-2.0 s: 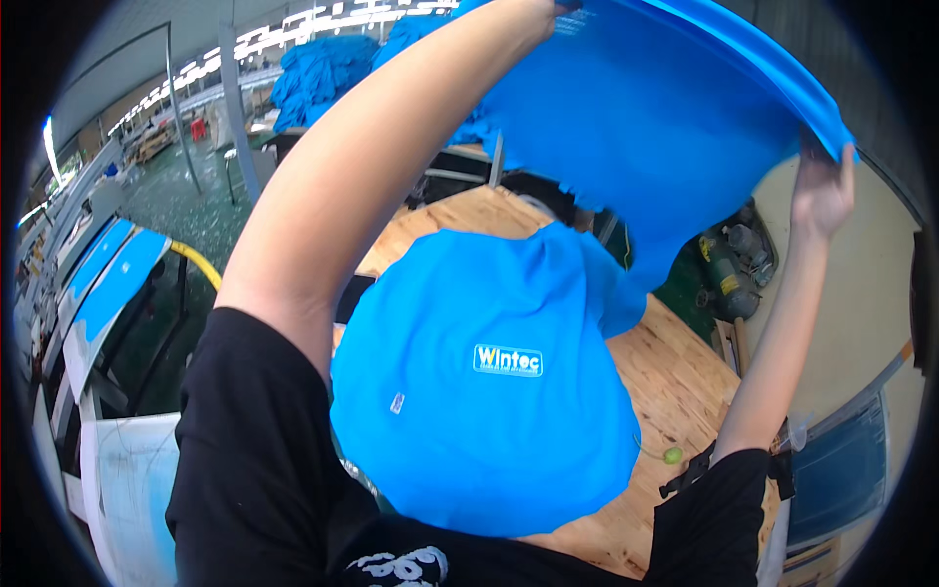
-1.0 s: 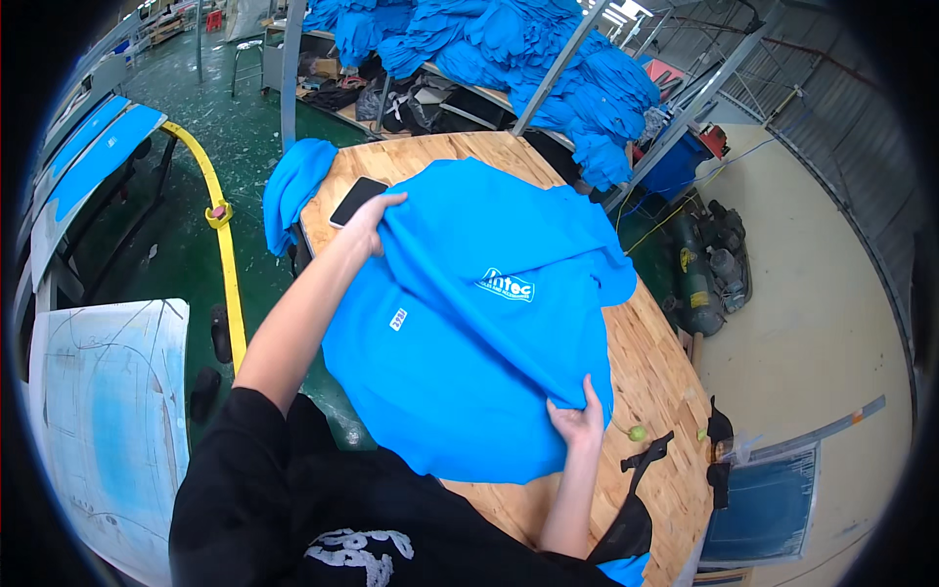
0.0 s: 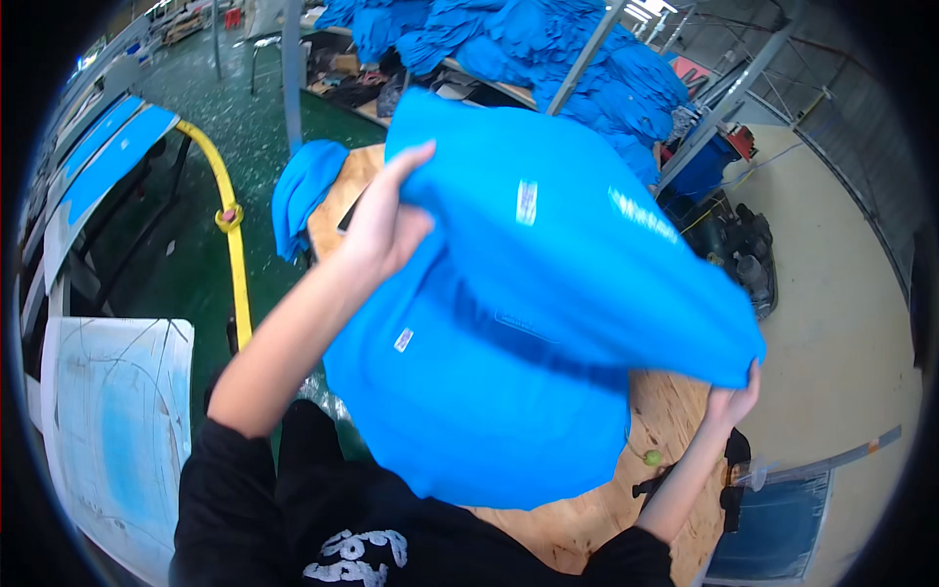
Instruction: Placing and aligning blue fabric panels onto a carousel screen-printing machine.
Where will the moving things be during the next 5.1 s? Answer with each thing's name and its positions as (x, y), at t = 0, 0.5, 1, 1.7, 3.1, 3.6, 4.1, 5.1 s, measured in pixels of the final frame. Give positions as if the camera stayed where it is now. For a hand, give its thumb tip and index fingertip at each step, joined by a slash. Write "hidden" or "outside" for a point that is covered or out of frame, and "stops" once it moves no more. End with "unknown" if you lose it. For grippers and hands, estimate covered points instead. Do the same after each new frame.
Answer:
blue Wintec fabric panel: (572, 242) (475, 360) (429, 379) stops
blue Wintec fabric panel: (117, 154) (117, 154) (117, 154) (117, 154) (466, 162) (553, 203) (717, 167) (480, 341)
left hand: (431, 146)/(450, 147) (321, 364)/(327, 362) (236, 408)/(246, 404) (181, 498)/(194, 513) unknown
right hand: (757, 360)/(750, 337) (633, 478)/(621, 460) (562, 441)/(594, 424) (179, 454)/(206, 488) unknown

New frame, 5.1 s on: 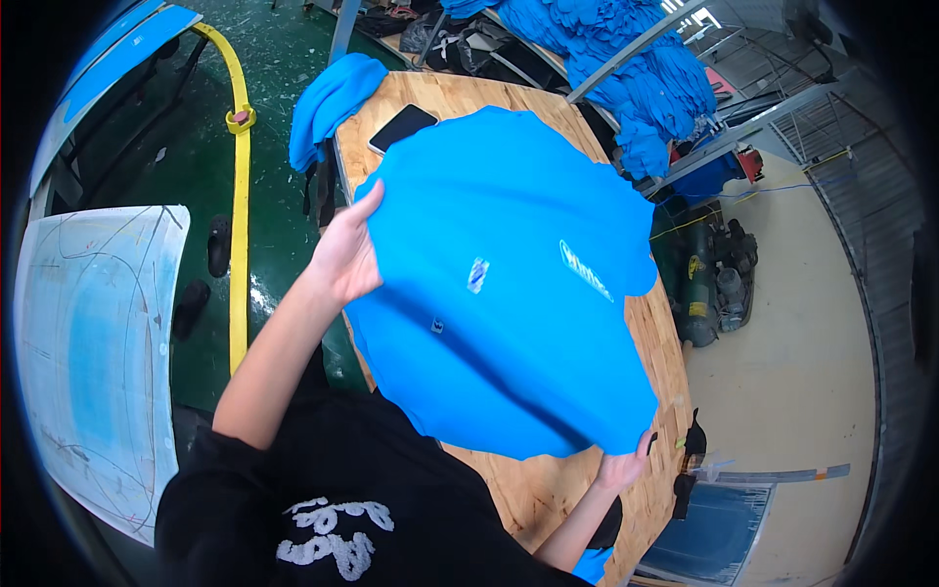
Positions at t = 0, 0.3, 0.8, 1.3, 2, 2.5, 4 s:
left hand: (375, 183)/(428, 193) (312, 247)/(316, 242) outside outside outside outside outside
right hand: (650, 432)/(645, 406) (608, 447)/(602, 441) (473, 287)/(497, 248) (388, 280)/(383, 265) stops

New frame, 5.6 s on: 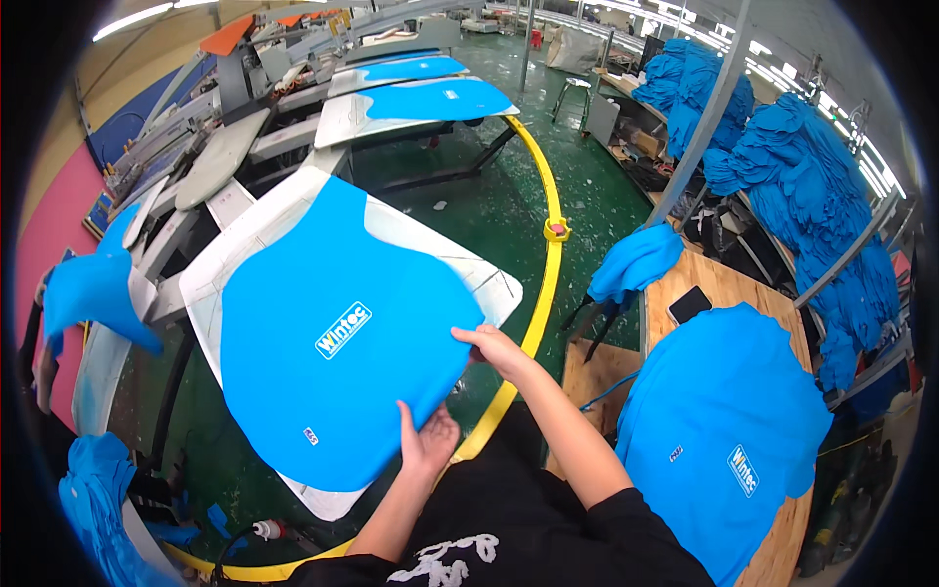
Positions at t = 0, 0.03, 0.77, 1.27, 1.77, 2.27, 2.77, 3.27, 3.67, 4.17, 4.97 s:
blue Wintec fabric panel: (340, 338) (342, 337) (545, 317) (850, 372) (843, 339) (905, 336) (785, 414) (760, 432) (735, 447) (743, 437) (727, 435)
left hand: (418, 400)/(442, 408) (403, 399)/(431, 405) (258, 267)/(295, 230) outside unknown
right hand: (452, 330)/(453, 351) (449, 323)/(449, 343) (725, 329)/(713, 332) unknown

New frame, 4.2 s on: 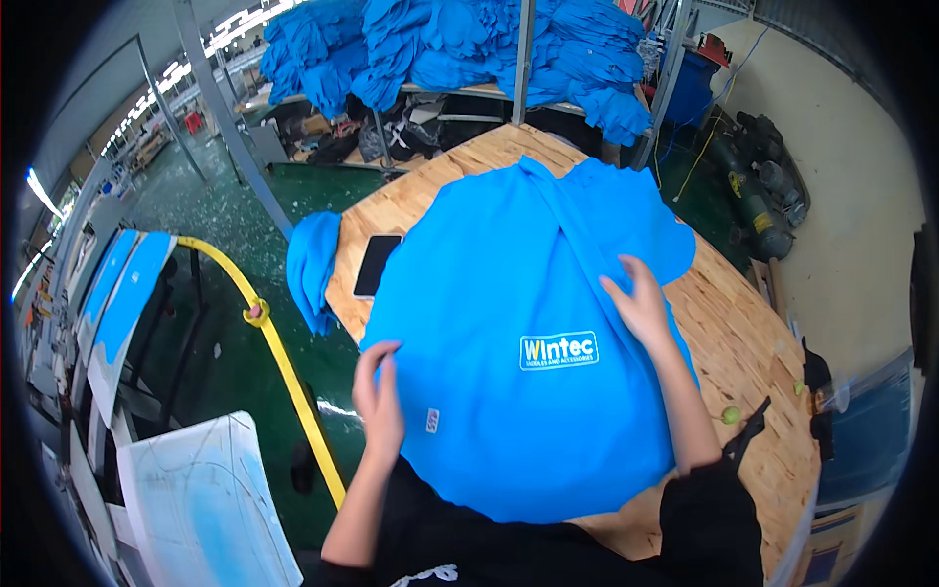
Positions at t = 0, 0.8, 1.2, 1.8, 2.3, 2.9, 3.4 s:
blue Wintec fabric panel: (521, 338) (543, 306) (531, 318) (536, 342) stops
left hand: (392, 363)/(392, 345) (484, 231)/(479, 212) unknown
right hand: (608, 282)/(627, 262) (658, 181)/(653, 179) (657, 181)/(642, 184) (691, 202)/(707, 208) (714, 368)/(719, 363) (706, 412)/(708, 414) (707, 419)/(722, 411)

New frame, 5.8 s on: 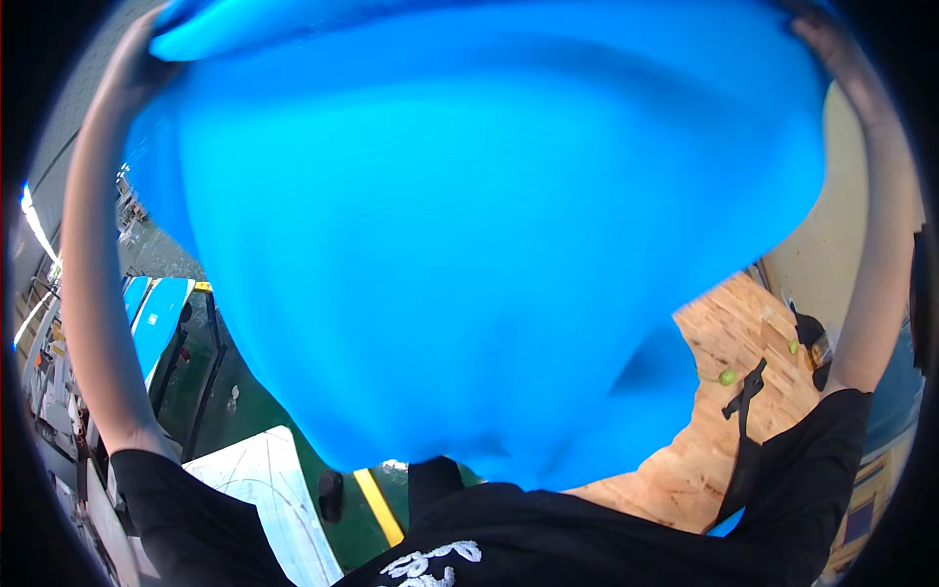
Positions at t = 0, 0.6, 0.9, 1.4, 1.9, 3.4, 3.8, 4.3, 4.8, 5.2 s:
blue Wintec fabric panel: (469, 220) (615, 68) (573, 175) (539, 338) (533, 342) (511, 354) stops
left hand: (169, 11)/(184, 13) outside (420, 133)/(443, 143) (440, 364)/(454, 367) (425, 382)/(422, 363) (458, 579)/outside (472, 583)/outside outside outside outside

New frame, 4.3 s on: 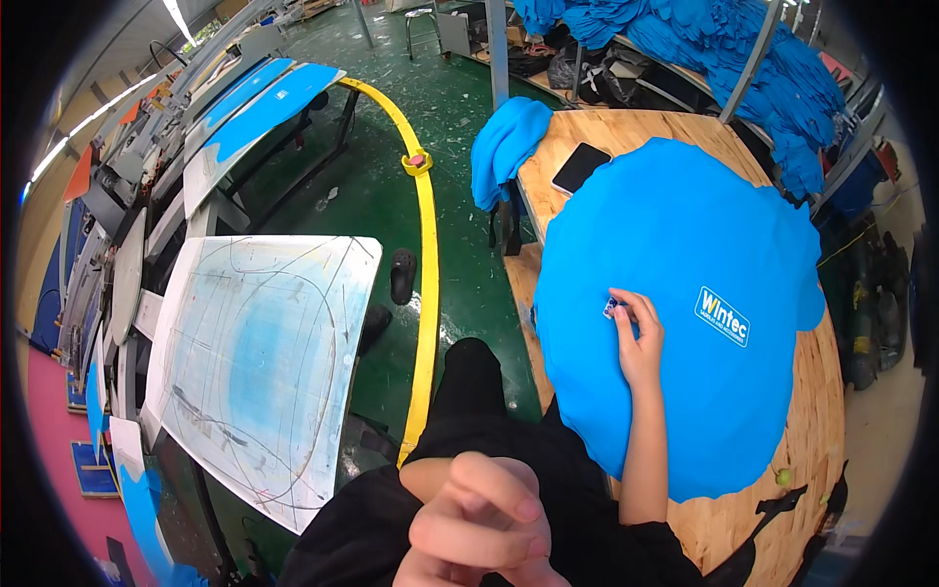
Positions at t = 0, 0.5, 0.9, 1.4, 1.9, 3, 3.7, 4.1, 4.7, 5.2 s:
blue Wintec fabric panel: (271, 110) (271, 110) (271, 110) (271, 110) (271, 110) (271, 110) (271, 110) (271, 110) (261, 370) (237, 372)
right hand: (620, 307)/(614, 293) (620, 307)/(613, 293) (618, 307)/(614, 292) (617, 308)/(613, 293) (619, 306)/(614, 292) (628, 299)/(617, 296) (571, 325)/(581, 282) (580, 344)/(588, 305) (493, 340)/(496, 343) (301, 314)/(294, 323)

